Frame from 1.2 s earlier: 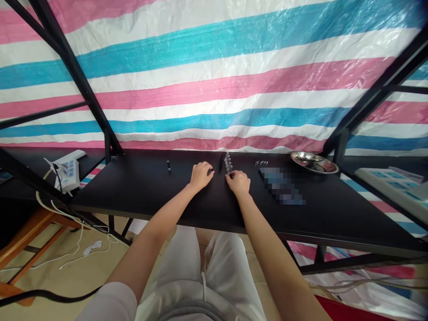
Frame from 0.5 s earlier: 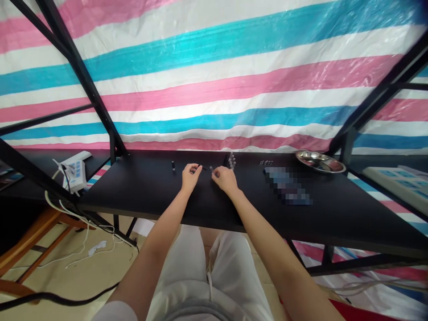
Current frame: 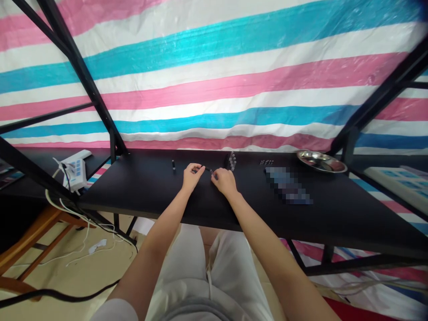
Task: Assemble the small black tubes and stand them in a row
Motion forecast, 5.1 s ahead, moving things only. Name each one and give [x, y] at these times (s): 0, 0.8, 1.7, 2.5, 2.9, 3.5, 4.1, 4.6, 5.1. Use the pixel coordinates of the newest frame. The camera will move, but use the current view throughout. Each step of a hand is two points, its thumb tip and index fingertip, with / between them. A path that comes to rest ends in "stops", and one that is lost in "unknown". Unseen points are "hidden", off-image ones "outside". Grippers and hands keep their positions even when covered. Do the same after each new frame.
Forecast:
small black tube: [200, 169] [204, 172] [204, 168] [178, 164] stops
translucent tube cap: [211, 172] [212, 173] [205, 166] [178, 163] stops
left hand: [204, 167]/[202, 168] [209, 173]/[208, 172] [205, 171]/[203, 170] [180, 167]/[178, 166] [179, 167]/[177, 166] [180, 168]/[178, 169] [210, 172]/[209, 172] [225, 170]/[228, 161] [215, 170]/[215, 168]
right hand: [213, 175]/[214, 177] [214, 175]/[214, 177] [209, 180]/[206, 172] [212, 178]/[209, 175] [235, 167]/[233, 168] [232, 174]/[236, 172] [231, 170]/[233, 170] stops

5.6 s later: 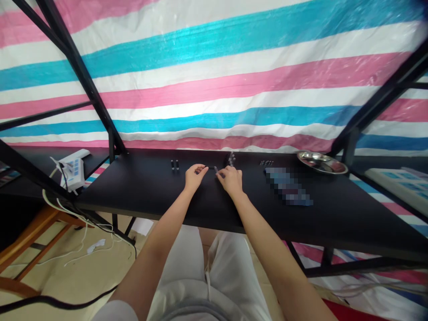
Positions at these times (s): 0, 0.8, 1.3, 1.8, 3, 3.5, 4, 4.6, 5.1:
small black tube: [202, 169] [207, 173] [204, 169] [183, 164] stops
small black tube: hidden hidden hidden hidden hidden [218, 164] [207, 169] [208, 167] [209, 166]
translucent tube cap: [217, 170] [214, 171] [204, 167] [183, 163] stops
translucent tube cap: hidden hidden hidden hidden hidden hidden [230, 164] [219, 164] [218, 165]
left hand: [207, 168]/[206, 167] [212, 173]/[210, 171] [211, 172]/[209, 175] [185, 167]/[183, 166] [221, 171]/[228, 156] [219, 167]/[219, 166] [209, 170]/[208, 170] [207, 167]/[206, 168] [206, 165]/[206, 167]
right hand: [219, 174]/[219, 176] [215, 174]/[215, 174] [211, 176]/[210, 175] [209, 177]/[207, 172] [225, 172]/[228, 166] unknown

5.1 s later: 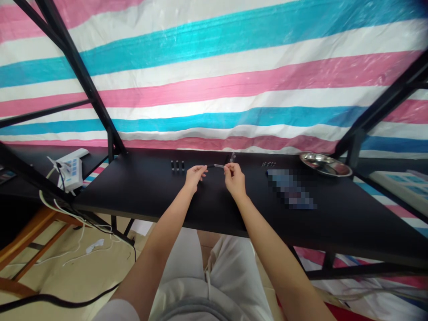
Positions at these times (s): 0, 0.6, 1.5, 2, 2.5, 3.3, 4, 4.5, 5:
small black tube: [209, 167] [210, 167] [212, 169] [212, 171] [205, 169] [188, 165] stops
translucent tube cap: [219, 166] [220, 166] [218, 170] [217, 171] [207, 169] [188, 163] stops
left hand: [207, 166]/[206, 168] [208, 166]/[207, 169] [215, 171]/[212, 170] [215, 172]/[212, 170] [208, 169]/[205, 169] [191, 168]/[190, 169] [191, 170]/[189, 171] [226, 169]/[229, 155] [220, 167]/[219, 167]
right hand: [225, 167]/[225, 168] [227, 165]/[228, 167] [219, 169]/[221, 172] [218, 169]/[219, 172] [217, 176]/[213, 167] [217, 177]/[213, 173] [227, 174]/[224, 172] [231, 174]/[232, 169] [225, 172]/[230, 166]

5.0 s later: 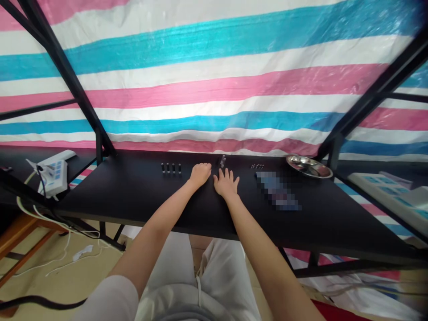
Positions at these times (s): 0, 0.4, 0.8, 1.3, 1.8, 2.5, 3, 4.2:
small black tube: hidden [208, 181] [208, 180] [208, 179] [202, 175] [203, 174] [204, 175] [200, 174]
translucent tube cap: [222, 163] [222, 163] [222, 163] [222, 163] [217, 166] [212, 171] [210, 173] [203, 173]
left hand: [210, 170]/[209, 170] [200, 178]/[201, 177] [211, 186]/[213, 179] [207, 182]/[210, 179] [201, 179]/[204, 175] [201, 178]/[204, 175] [205, 177]/[205, 174] [206, 177]/[204, 178]

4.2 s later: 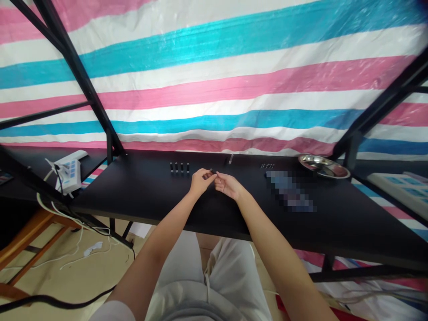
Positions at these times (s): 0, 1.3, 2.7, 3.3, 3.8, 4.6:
small black tube: [210, 173] [194, 168] stops
translucent tube cap: [213, 172] [194, 165] stops
translucent tube cap: [231, 160] [231, 160] [219, 170] [222, 168] [223, 171] [221, 175]
left hand: [216, 176]/[214, 176] [195, 172]/[193, 173] [211, 177]/[214, 166] [211, 172]/[210, 170] [212, 173]/[213, 171] [216, 177]/[216, 175]
right hand: [215, 172]/[217, 177] [230, 172]/[229, 167] [219, 174]/[219, 179] [224, 169]/[228, 178] [228, 169]/[234, 179] [225, 171]/[229, 180]

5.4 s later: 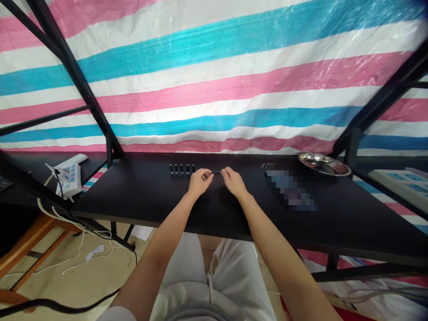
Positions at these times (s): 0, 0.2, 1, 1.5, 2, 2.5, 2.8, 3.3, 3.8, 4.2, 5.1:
small black tube: [213, 173] [213, 174] [200, 169] [200, 169] [200, 169] [200, 169] [203, 170] [208, 172] [213, 175] [208, 175] [212, 178]
translucent tube cap: [218, 173] [216, 174] [200, 166] [200, 167] [200, 167] [200, 167] [204, 169] [211, 172] [218, 176] [227, 170] [218, 178]
left hand: [212, 175]/[212, 174] [211, 176]/[210, 174] [188, 161]/[192, 169] [214, 179]/[216, 175] [216, 186]/[215, 177] [216, 186]/[215, 178] [207, 177]/[207, 164] [202, 173]/[205, 165] [216, 177]/[213, 173] [214, 175]/[210, 173] [217, 179]/[218, 176]
right hand: [223, 171]/[222, 176] [219, 177]/[216, 171] [199, 173]/[201, 174] [214, 179]/[212, 174] [220, 183]/[217, 176] unknown

